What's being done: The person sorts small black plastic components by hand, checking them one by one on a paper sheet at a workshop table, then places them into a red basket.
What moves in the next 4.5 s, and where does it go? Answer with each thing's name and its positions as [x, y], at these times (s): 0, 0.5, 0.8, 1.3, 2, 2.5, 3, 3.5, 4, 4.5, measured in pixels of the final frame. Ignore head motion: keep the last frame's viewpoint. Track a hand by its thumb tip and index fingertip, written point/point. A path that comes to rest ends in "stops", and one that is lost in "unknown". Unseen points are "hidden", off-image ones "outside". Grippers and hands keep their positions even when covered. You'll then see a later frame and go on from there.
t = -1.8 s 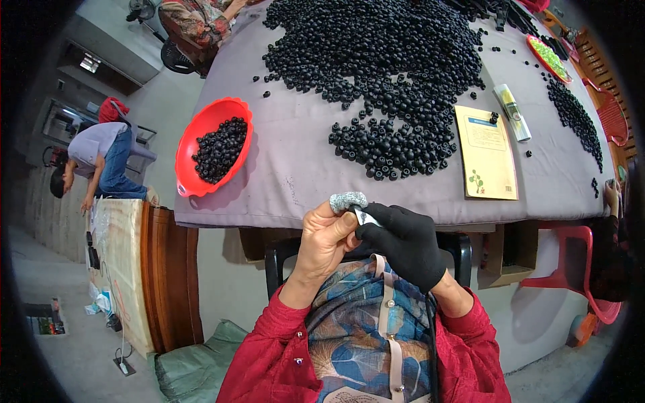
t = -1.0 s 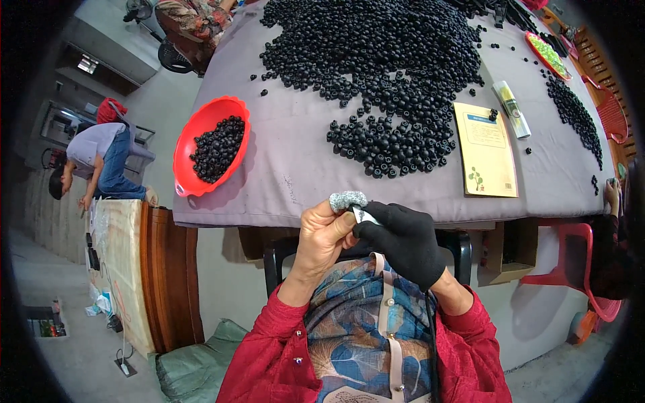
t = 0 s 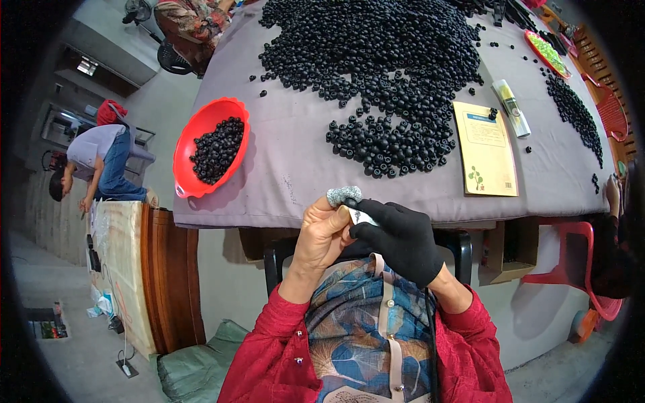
small silver trimming blade: [360, 217] [360, 215] [363, 211] [377, 198] [408, 171] [401, 173] [391, 182] [383, 187] [366, 215] [364, 220]
small black plastic bead: [350, 203] [350, 205] [350, 205] [277, 165] hidden hidden hidden hidden hidden hidden
small black plastic bead: hidden hidden hidden hidden hidden hidden [371, 197] [360, 203] [352, 207] [353, 209]
left hand: [345, 205]/[352, 190] [348, 208]/[355, 194] [350, 207]/[357, 195] [277, 171]/[278, 163] [367, 181]/[366, 170] [369, 175]/[367, 167] [375, 203]/[377, 191] [364, 210]/[366, 194] [353, 214]/[355, 199] [352, 214]/[355, 197]
right hand: [361, 234]/[360, 205] [361, 232]/[361, 207] [362, 226]/[362, 205] [377, 221]/[373, 205] [408, 186]/[406, 175] [402, 186]/[400, 177] [386, 202]/[381, 184] [377, 221]/[376, 192] [367, 229]/[365, 206] [367, 235]/[365, 208]

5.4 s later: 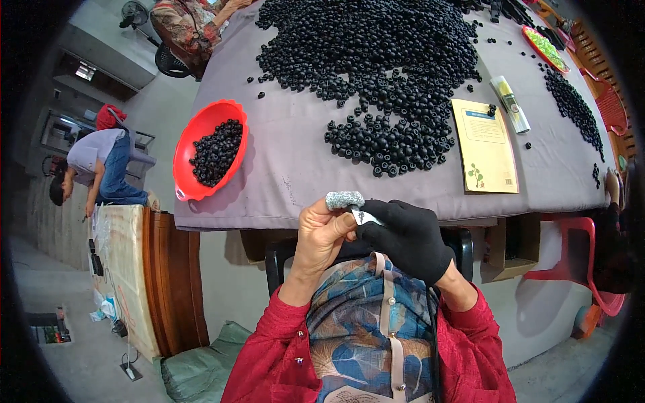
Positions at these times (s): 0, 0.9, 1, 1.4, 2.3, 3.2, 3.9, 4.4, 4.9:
small silver trimming blade: [363, 217] [360, 220] [360, 221] [359, 223] [360, 221] [359, 219] [384, 194] [383, 194] [412, 177]
small black plastic bead: [351, 209] [347, 213] [347, 213] [347, 215] [347, 209] [347, 210] [355, 209] [364, 208] [296, 173]
left hand: [353, 213]/[356, 196] [354, 217]/[355, 204] [354, 218]/[355, 205] [354, 223]/[356, 208] [349, 214]/[353, 197] [350, 214]/[353, 198] [358, 217]/[362, 202] [363, 214]/[368, 208] [292, 176]/[294, 171]
right hand: [368, 231]/[365, 208] [366, 233]/[360, 214] [365, 234]/[359, 215] [364, 236]/[358, 215] [363, 232]/[358, 213] [365, 230]/[359, 209] [375, 206]/[367, 198] [369, 210]/[360, 199] [395, 183]/[387, 181]

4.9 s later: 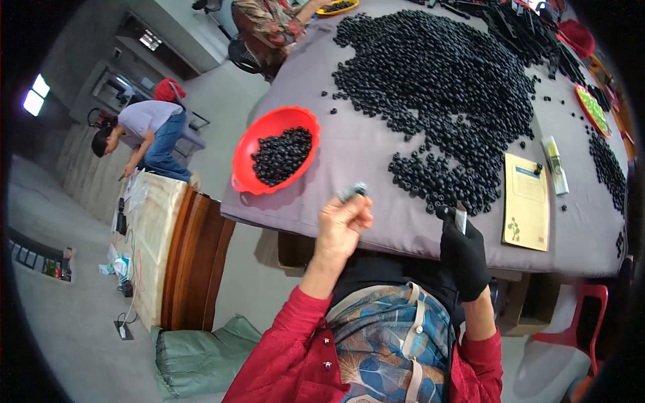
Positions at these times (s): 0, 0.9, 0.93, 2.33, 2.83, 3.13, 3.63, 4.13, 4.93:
small silver trimming blade: [461, 219] [486, 212] [486, 212] [416, 246] stops
left hand: [356, 195]/[358, 190] [431, 213]/[425, 203] [435, 212]/[426, 203] [400, 232]/[408, 221] [402, 236]/[409, 222] [403, 235]/[410, 223] [403, 233]/[410, 221] [403, 234]/[409, 223] [405, 239]/[411, 224]
right hand: [446, 221]/[438, 218] [475, 210]/[468, 215] [474, 210]/[467, 215] [410, 262]/[417, 234] stops

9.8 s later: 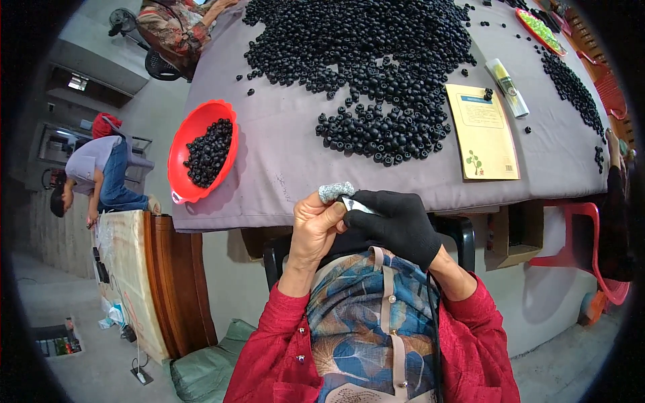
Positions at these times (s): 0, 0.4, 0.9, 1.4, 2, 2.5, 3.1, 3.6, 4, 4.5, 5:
small silver trimming blade: [355, 205] [355, 204] [355, 200] [352, 205] [354, 203] [356, 197] [369, 174] [367, 175] [364, 178] [361, 180] [381, 174]
left hand: [343, 202]/[347, 187] [344, 201]/[347, 186] [344, 199]/[347, 184] [337, 197]/[342, 183] [339, 198]/[343, 184] [337, 198]/[343, 186] [326, 195]/[336, 187] [330, 196]/[338, 183] [334, 195]/[340, 182] [335, 195]/[342, 183] [342, 196]/[349, 199]
right hand: [356, 219]/[351, 203] [356, 216]/[352, 203] [356, 214]/[350, 204] [353, 219]/[349, 198] [353, 218]/[349, 198] [356, 213]/[352, 194] [373, 213]/[361, 181] [368, 226]/[361, 182] [368, 232]/[358, 186] [363, 229]/[356, 186] [367, 192]/[369, 166]

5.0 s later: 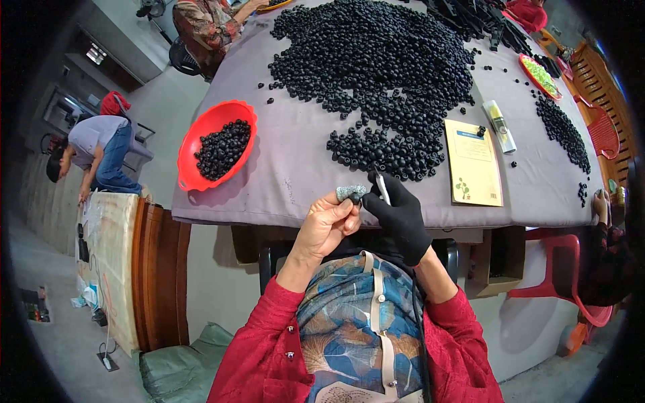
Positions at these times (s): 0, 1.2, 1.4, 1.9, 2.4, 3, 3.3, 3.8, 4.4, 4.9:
small silver trimming blade: [382, 186] [380, 190] [380, 188] [393, 181] [387, 181] [378, 185] [380, 187] [358, 212] stops
small black plastic bead: hidden hidden hidden hidden hidden [365, 197] [353, 197] [344, 200] stops
left hand: [347, 200]/[354, 203] [278, 168]/[277, 165] [220, 143]/[215, 141] [356, 171]/[352, 164] [369, 191]/[373, 186] [368, 205]/[370, 192] [355, 204]/[357, 192] [346, 208]/[348, 192] stops
right hand: [369, 200]/[372, 179] [372, 199]/[373, 184] [373, 193]/[374, 182] [385, 186]/[384, 179] [381, 187]/[379, 183] [375, 193]/[364, 192] [381, 196]/[375, 190] [360, 225]/[357, 201] stops

